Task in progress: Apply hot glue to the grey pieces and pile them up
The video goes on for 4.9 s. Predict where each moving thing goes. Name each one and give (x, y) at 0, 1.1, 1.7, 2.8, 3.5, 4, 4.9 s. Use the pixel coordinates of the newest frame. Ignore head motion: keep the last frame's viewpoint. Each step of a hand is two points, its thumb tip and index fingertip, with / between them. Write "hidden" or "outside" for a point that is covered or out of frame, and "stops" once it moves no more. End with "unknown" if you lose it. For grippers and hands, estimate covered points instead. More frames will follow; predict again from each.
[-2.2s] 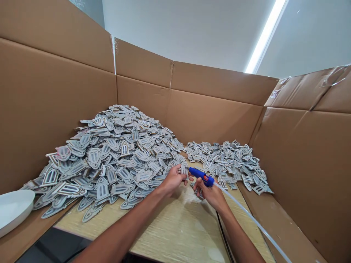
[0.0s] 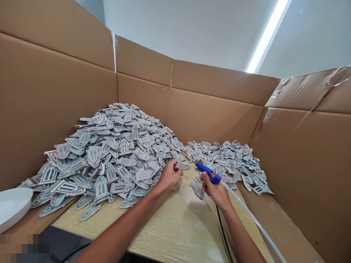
blue hot glue gun: (208, 172) (201, 175) (201, 175) (212, 171) (205, 174) (203, 176) (200, 190)
grey arched piece: (182, 166) (184, 173) (184, 173) (171, 171) hidden hidden hidden
grey arched piece: (197, 190) (197, 190) (197, 190) (197, 190) (197, 190) (193, 182) (177, 166)
left hand: (184, 169)/(182, 169) (188, 168)/(182, 171) (187, 168)/(182, 170) (174, 169)/(173, 173) (141, 172)/(141, 180) (186, 180)/(185, 187) (183, 167)/(177, 164)
right hand: (202, 171)/(199, 182) (195, 176)/(198, 188) (196, 176)/(200, 189) (204, 171)/(203, 181) (198, 174)/(200, 182) (192, 185)/(198, 186) (203, 207)/(201, 202)

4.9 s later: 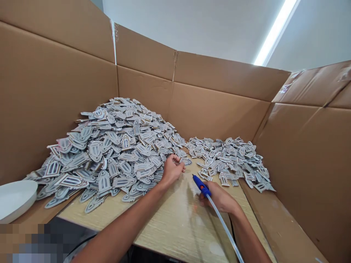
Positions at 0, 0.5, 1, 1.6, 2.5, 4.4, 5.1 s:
blue hot glue gun: (201, 186) (217, 169) (216, 170) (217, 170) (213, 170) (203, 173) (210, 169)
grey arched piece: (179, 161) (192, 169) (196, 170) (197, 171) (195, 171) (187, 164) (186, 163)
left hand: (184, 163)/(179, 160) (191, 170)/(189, 165) (200, 175)/(195, 166) (200, 175)/(199, 167) (201, 174)/(198, 168) (195, 168)/(190, 163) (189, 167)/(187, 165)
right hand: (204, 203)/(202, 197) (202, 172)/(209, 178) (202, 170)/(205, 175) (203, 169)/(206, 175) (201, 170)/(206, 174) (198, 171)/(197, 184) (204, 168)/(203, 176)

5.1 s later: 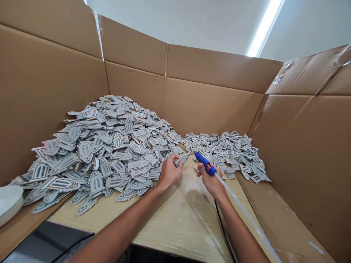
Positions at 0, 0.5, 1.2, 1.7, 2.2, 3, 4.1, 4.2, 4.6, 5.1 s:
blue hot glue gun: (205, 164) (202, 167) (204, 166) (203, 166) (201, 167) (213, 162) (211, 163) (210, 165) (203, 168) (208, 165)
grey arched piece: (182, 159) (183, 160) (185, 164) (185, 163) (184, 162) (159, 151) hidden hidden hidden hidden
right hand: (199, 162)/(199, 170) (198, 166)/(195, 181) (199, 165)/(196, 181) (199, 165)/(202, 182) (195, 167)/(198, 181) (206, 159)/(204, 171) (205, 161)/(206, 171) (202, 165)/(206, 170) (204, 175)/(202, 172) (205, 170)/(203, 169)

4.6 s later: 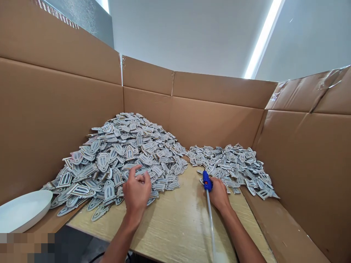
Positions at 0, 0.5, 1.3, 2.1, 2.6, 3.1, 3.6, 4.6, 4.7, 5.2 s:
blue hot glue gun: (207, 181) (212, 178) (208, 178) (203, 191) (215, 176) (216, 176) (212, 179) (205, 179) stops
grey arched piece: (201, 178) (203, 176) (196, 181) (182, 168) (195, 175) (195, 178) (198, 180) (189, 171) stops
left hand: (147, 172)/(144, 168) (191, 181)/(193, 182) (200, 189)/(201, 185) (186, 172)/(185, 170) (205, 182)/(199, 176) (205, 185)/(197, 180) (200, 193)/(204, 181) (194, 174)/(193, 170) (195, 176)/(194, 171) (194, 179)/(194, 172)
right hand: (208, 188)/(206, 185) (209, 183)/(207, 182) (198, 182)/(201, 182) (204, 206)/(204, 200) (200, 179)/(209, 183) (205, 175)/(211, 180) (200, 178)/(204, 179) (199, 179)/(198, 187) (199, 179)/(198, 186) (200, 177)/(205, 194)

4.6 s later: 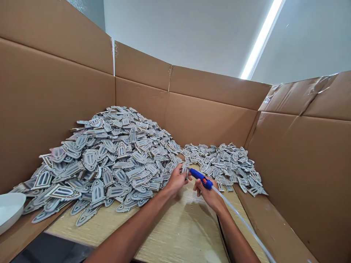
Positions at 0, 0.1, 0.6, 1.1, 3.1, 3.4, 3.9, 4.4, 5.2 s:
blue hot glue gun: (201, 178) (201, 178) (203, 178) (200, 177) (202, 178) (199, 180) (210, 175) (205, 176) (206, 176)
left hand: (190, 173)/(189, 169) (191, 175)/(190, 170) (189, 178)/(190, 171) (188, 176)/(189, 169) (187, 170)/(184, 173) (186, 171)/(183, 173) (180, 167)/(179, 170) (121, 160)/(112, 163) (124, 164)/(115, 161)
right hand: (196, 178)/(194, 186) (196, 178)/(194, 185) (197, 176)/(200, 193) (194, 178)/(196, 190) (197, 177)/(200, 194) (192, 180)/(196, 193) (201, 173)/(202, 185) stops

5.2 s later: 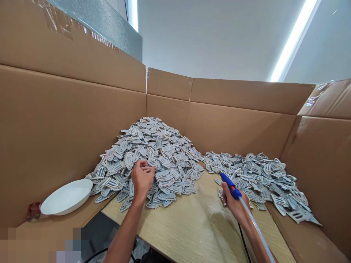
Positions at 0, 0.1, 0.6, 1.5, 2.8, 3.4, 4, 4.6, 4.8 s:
grey arched piece: (222, 196) (222, 196) (222, 196) (222, 196) (201, 176) (205, 180) (210, 182) stops
left hand: (153, 166)/(147, 163) (155, 166)/(148, 162) (154, 170)/(149, 166) (153, 173)/(159, 173) (202, 183)/(201, 177) (201, 191)/(202, 188) (213, 193)/(213, 191) (221, 189)/(215, 189) (214, 188)/(212, 189)
right hand: (222, 181)/(223, 197) (222, 181)/(223, 197) (221, 182)/(223, 197) (223, 182)/(224, 196) (218, 187)/(224, 196) (219, 187)/(224, 196) (218, 188)/(222, 196) (224, 186)/(229, 192) (222, 184)/(227, 192)

